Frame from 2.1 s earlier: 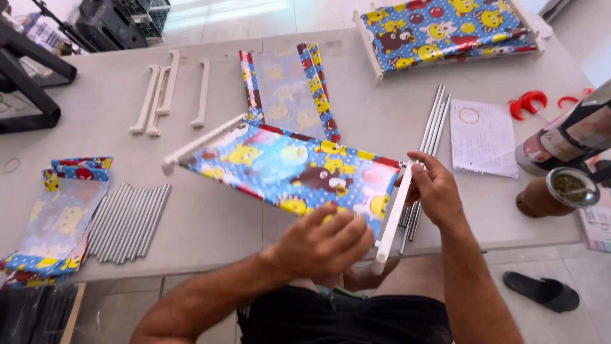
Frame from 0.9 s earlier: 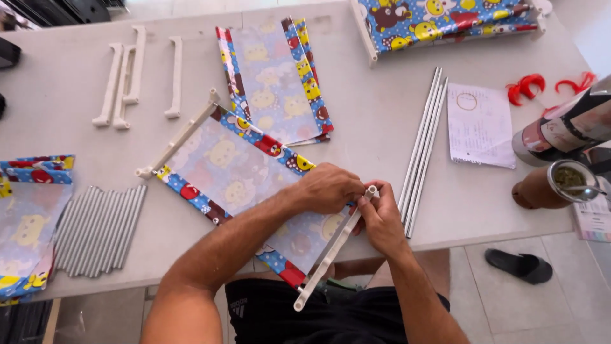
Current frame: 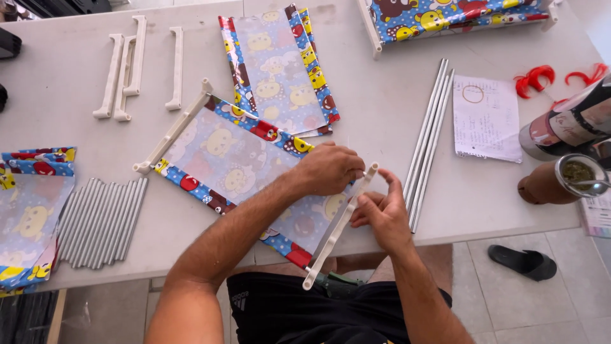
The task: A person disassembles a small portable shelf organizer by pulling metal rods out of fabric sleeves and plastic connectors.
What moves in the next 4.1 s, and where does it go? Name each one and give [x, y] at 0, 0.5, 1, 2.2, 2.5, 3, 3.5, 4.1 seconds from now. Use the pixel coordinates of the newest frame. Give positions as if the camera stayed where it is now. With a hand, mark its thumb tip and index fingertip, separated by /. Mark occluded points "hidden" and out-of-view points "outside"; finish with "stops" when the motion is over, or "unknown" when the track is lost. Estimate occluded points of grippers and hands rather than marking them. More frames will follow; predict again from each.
blue cartoon-print fabric sleeve: [250, 172] [260, 171] [265, 171] [267, 165] stops
white plastic connector bar: [340, 226] [355, 207] [363, 197] [361, 203] stops
left hand: [364, 173]/[355, 175] [347, 189]/[361, 181] [332, 243]/[334, 241] [332, 239]/[324, 245] [327, 232]/[322, 245] [325, 229]/[320, 244] stops
right hand: [363, 198]/[380, 172] [335, 235]/[362, 200] [332, 257]/[345, 249] [327, 261]/[337, 255] [329, 263]/[339, 256] [329, 265]/[341, 257] stops

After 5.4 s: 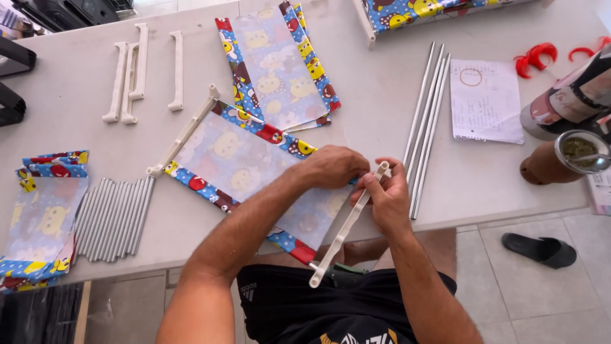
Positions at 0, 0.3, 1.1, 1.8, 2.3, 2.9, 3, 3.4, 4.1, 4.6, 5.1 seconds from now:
blue cartoon-print fabric sleeve: [258, 174] [264, 167] [269, 161] [277, 158] [275, 145] [275, 156] [273, 157] [277, 157] [265, 159] [275, 166] [265, 167]
white plastic connector bar: [349, 224] [358, 203] [364, 181] [370, 172] [372, 168] [365, 239] [381, 185] [380, 187] [406, 173] [389, 176] [262, 176]
white plastic connector bar: [185, 134] [188, 131] [189, 131] [194, 131] [194, 113] [198, 120] [194, 117] [197, 119] [179, 136] stops
left hand: [365, 170]/[359, 176] [371, 154]/[366, 160] [335, 234]/[341, 226] [354, 233]/[351, 225] [351, 230]/[343, 229] [331, 233]/[335, 229] [335, 225]/[335, 229] [337, 230]/[335, 234] [345, 226]/[333, 227] [345, 228]/[347, 221] [285, 251]/[278, 230]
right hand: [371, 174]/[383, 161] [352, 199]/[386, 162] [351, 222]/[354, 196] [360, 219]/[357, 212] [350, 227]/[353, 214] [355, 230]/[359, 226] [357, 230]/[370, 228] [359, 235]/[372, 233] [382, 233]/[382, 228] [367, 224]/[370, 213] [303, 229]/[303, 214]

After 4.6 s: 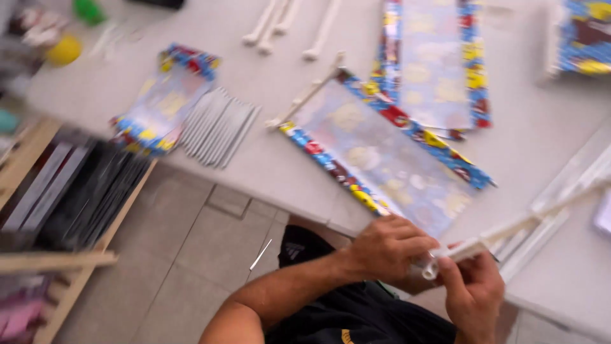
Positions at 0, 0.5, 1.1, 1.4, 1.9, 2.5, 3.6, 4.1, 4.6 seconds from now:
blue cartoon-print fabric sleeve: [384, 158] [378, 154] [378, 154] [378, 154] [378, 154] [387, 155] [362, 80] [416, 71] [419, 71]
white plastic connector bar: [520, 229] [408, 165] [294, 29] [305, 30] [304, 35] stops
white plastic connector bar: [307, 96] [305, 92] [305, 92] [305, 92] [305, 92] [328, 64] hidden hidden hidden
left hand: [431, 253]/[436, 247] [361, 242]/[365, 219] [281, 63]/[282, 66] [297, 55]/[292, 56] [302, 169]/[302, 162] [325, 68]/[318, 71] unknown
right hand: [444, 259]/[452, 250] [381, 229]/[385, 216] [347, 247]/[351, 232] [347, 248]/[351, 235] [411, 255]/[418, 256] [441, 236]/[463, 226] [451, 122]/[449, 130] [458, 118]/[453, 118] [413, 123]/[399, 131]

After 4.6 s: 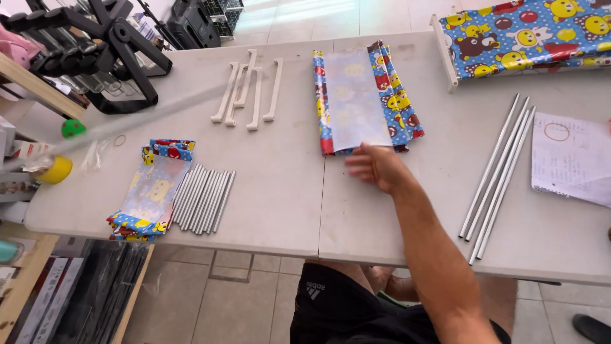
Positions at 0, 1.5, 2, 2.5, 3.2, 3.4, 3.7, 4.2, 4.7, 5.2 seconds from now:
white plastic connector bar: hidden hidden hidden [270, 180] [292, 201] [298, 204] [290, 207] [265, 211] [293, 221] [301, 238]
long metal rod: hidden hidden [431, 177] [385, 208] [410, 190] [423, 197] [413, 194] [439, 156] [461, 176] [479, 164]
long metal rod: [124, 122] hidden hidden [327, 140] [343, 140] [346, 141] [343, 148] [326, 151] [350, 154] [371, 174]
left hand: [16, 116]/[17, 115] [396, 304]/[405, 304] [353, 292]/[360, 281] [286, 214]/[277, 197] [346, 243]/[330, 242] [356, 265]/[340, 246] [332, 248]/[324, 249] [280, 238]/[284, 248] [326, 251]/[310, 260] [328, 270]/[319, 277]

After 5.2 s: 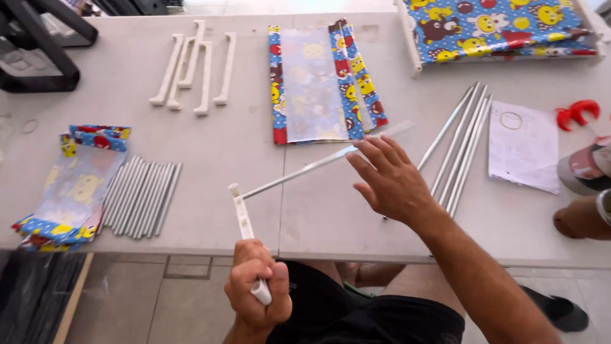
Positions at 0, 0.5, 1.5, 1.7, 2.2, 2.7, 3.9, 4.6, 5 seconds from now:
white plastic connector bar: [247, 234] [198, 234] [230, 157] [200, 133] [191, 108] [170, 137] [219, 63] [218, 78] [218, 78]
long metal rod: [325, 161] [370, 221] [368, 216] [371, 204] [369, 185] [396, 170] [432, 157] stops
cartoon-print fabric shelf with white end bars: [492, 24] [492, 24] [492, 24] [492, 24] [492, 24] [492, 24] [492, 24] [469, 36] [449, 8]
left hand: [278, 268]/[268, 276] [227, 251]/[221, 218] [246, 209]/[245, 205] [233, 195]/[238, 192] [227, 176]/[232, 194] [177, 159]/[190, 167] [217, 86]/[207, 78] [427, 39]/[413, 54] [425, 1]/[416, 7]
right hand: [356, 187]/[349, 156] [322, 230]/[343, 230] [328, 204]/[341, 228] [317, 197]/[346, 215] [320, 198]/[334, 189] [347, 182]/[357, 174] [462, 190]/[465, 182] [472, 202]/[471, 198] [464, 204]/[462, 204]

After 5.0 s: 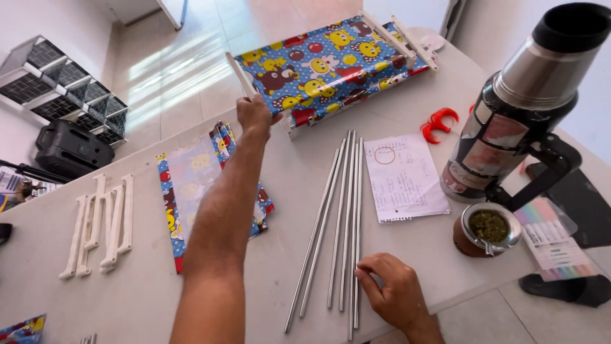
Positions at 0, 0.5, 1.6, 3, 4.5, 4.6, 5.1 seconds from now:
cartoon-print fabric shelf with white end bars: [320, 62] [193, 197] [248, 325] [214, 271] [246, 310] [251, 308] [243, 330]
left hand: [257, 96]/[256, 101] [68, 235]/[81, 224] [145, 331]/[155, 290] [234, 321]/[246, 311] [362, 335]/[360, 329] outside outside
right hand: [358, 270]/[359, 269] [380, 251]/[373, 246] [371, 322]/[380, 323] outside outside outside/[386, 343] outside

